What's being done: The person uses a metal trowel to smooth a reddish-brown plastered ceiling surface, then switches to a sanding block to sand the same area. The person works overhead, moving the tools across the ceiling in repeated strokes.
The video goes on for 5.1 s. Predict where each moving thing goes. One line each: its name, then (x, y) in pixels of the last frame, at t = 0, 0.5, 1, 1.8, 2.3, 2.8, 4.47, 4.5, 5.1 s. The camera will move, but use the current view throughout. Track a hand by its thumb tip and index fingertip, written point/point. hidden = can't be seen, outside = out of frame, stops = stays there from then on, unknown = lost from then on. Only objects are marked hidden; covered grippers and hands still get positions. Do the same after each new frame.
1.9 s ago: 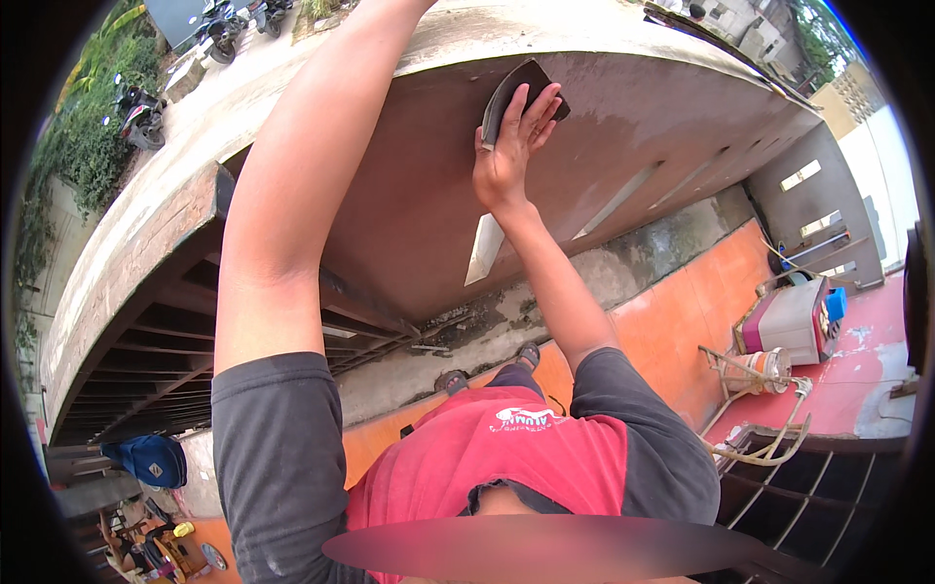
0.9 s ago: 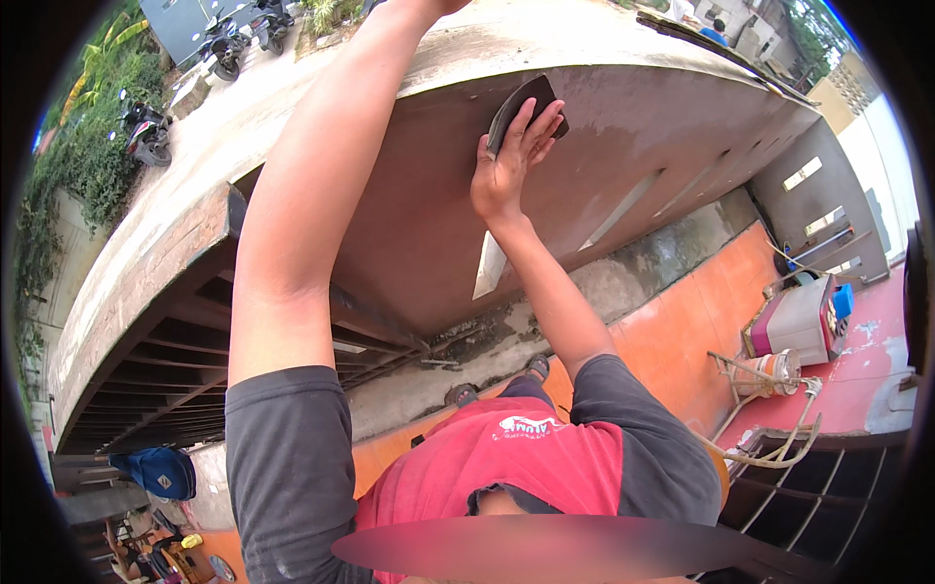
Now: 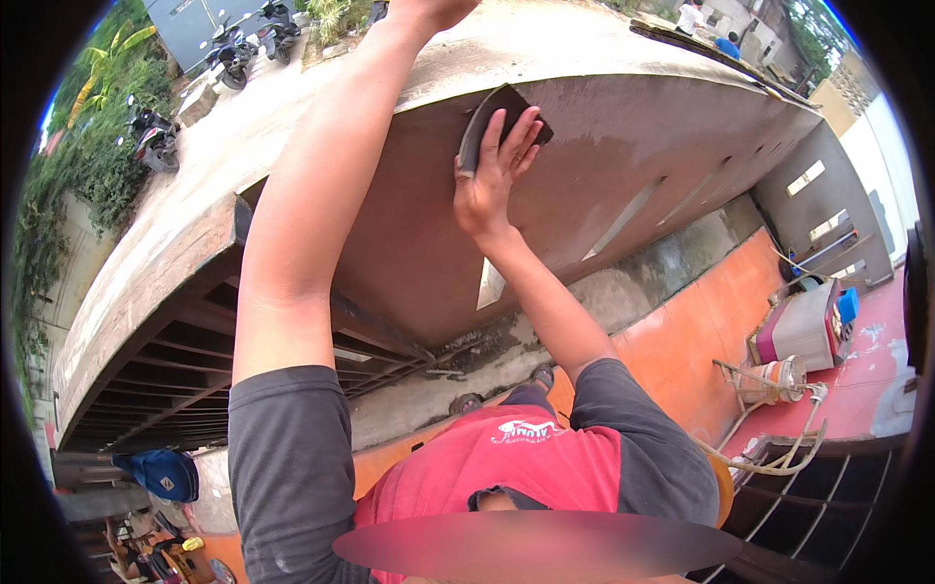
dark sanding pad: (501, 124) (487, 128) (522, 97) (580, 96) (610, 101) (615, 101) (621, 152) (630, 146) (650, 120)
left hand: outside outside outside outside outside outside outside outside (528, 250)/(533, 240)
right hand: (473, 142)/(517, 101) (450, 147)/(485, 98) (494, 118)/(537, 77) (544, 109)/(590, 88) (575, 104)/(615, 94) (572, 112)/(612, 90) (603, 159)/(633, 138) (611, 152)/(640, 134) (632, 128)/(664, 109)

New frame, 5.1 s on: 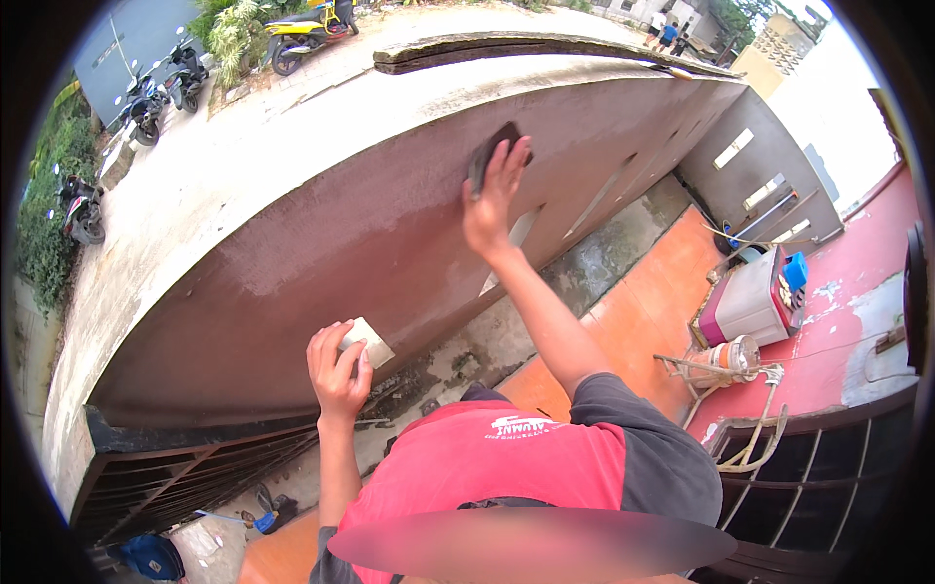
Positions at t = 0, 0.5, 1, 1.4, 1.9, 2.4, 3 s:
dark sanding pad: (498, 156) (481, 145) (444, 173) (448, 200) (525, 156) (553, 140) (517, 156)
left hand: (358, 356)/(359, 346) (307, 341)/(234, 360) (299, 336)/(234, 361) (298, 337)/(235, 362) (288, 342)/(230, 366) (332, 305)/(280, 316) (327, 309)/(277, 317)
right hand: (475, 172)/(516, 136) (450, 178)/(493, 128) (415, 192)/(460, 146) (426, 211)/(469, 172) (499, 171)/(537, 148) (530, 154)/(564, 129) (494, 174)/(511, 133)

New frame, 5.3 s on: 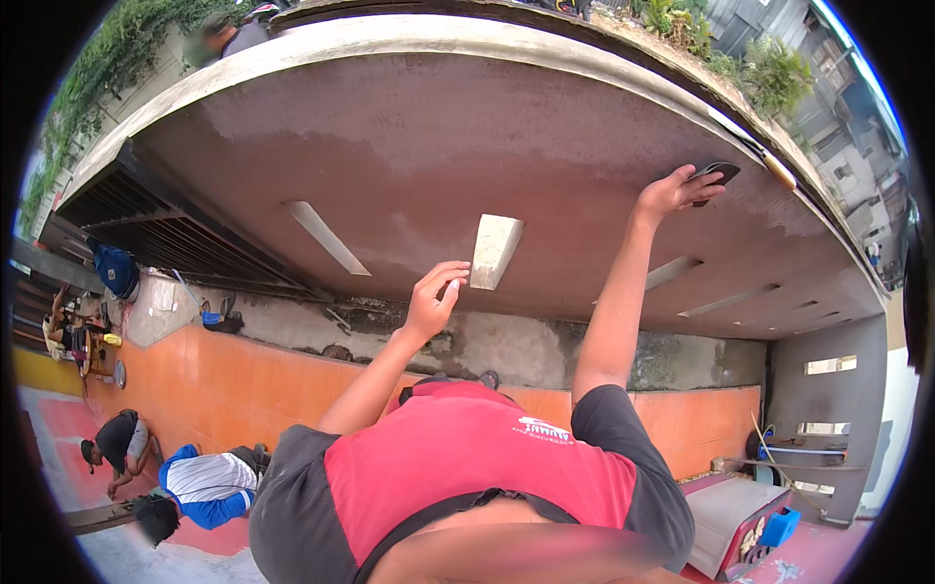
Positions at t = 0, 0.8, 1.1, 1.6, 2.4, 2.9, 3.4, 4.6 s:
dark sanding pad: (711, 178) (767, 214) (664, 177) (688, 181) (744, 191) (753, 202) (779, 204) (778, 206)
left hand: (456, 282)/(465, 274) (502, 297)/(514, 291) (559, 287)/(570, 282) (568, 284)/(576, 278) (567, 278)/(576, 270) (587, 275)/(594, 267) stops
right hand: (690, 168)/(720, 177) (749, 205)/(768, 209) (643, 186)/(663, 158) (671, 194)/(686, 162) (725, 191)/(761, 184) (734, 201)/(764, 190) (762, 201)/(789, 200) (759, 198)/(788, 203)

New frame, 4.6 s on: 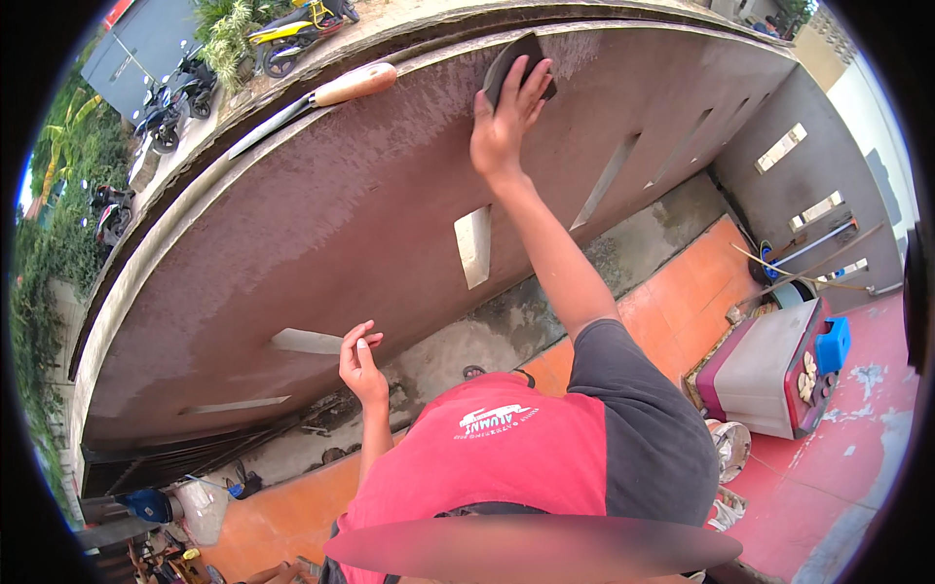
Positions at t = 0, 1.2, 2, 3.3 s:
dark sanding pad: (519, 73) (546, 63) (487, 105) (526, 117)
left hand: (360, 340)/(364, 327) (328, 352)/(332, 339) (345, 372)/(349, 359) (304, 277)/(291, 255)
right hand: (483, 90)/(532, 56) (507, 78)/(553, 53) (462, 115)/(511, 77) (468, 97)/(515, 64)

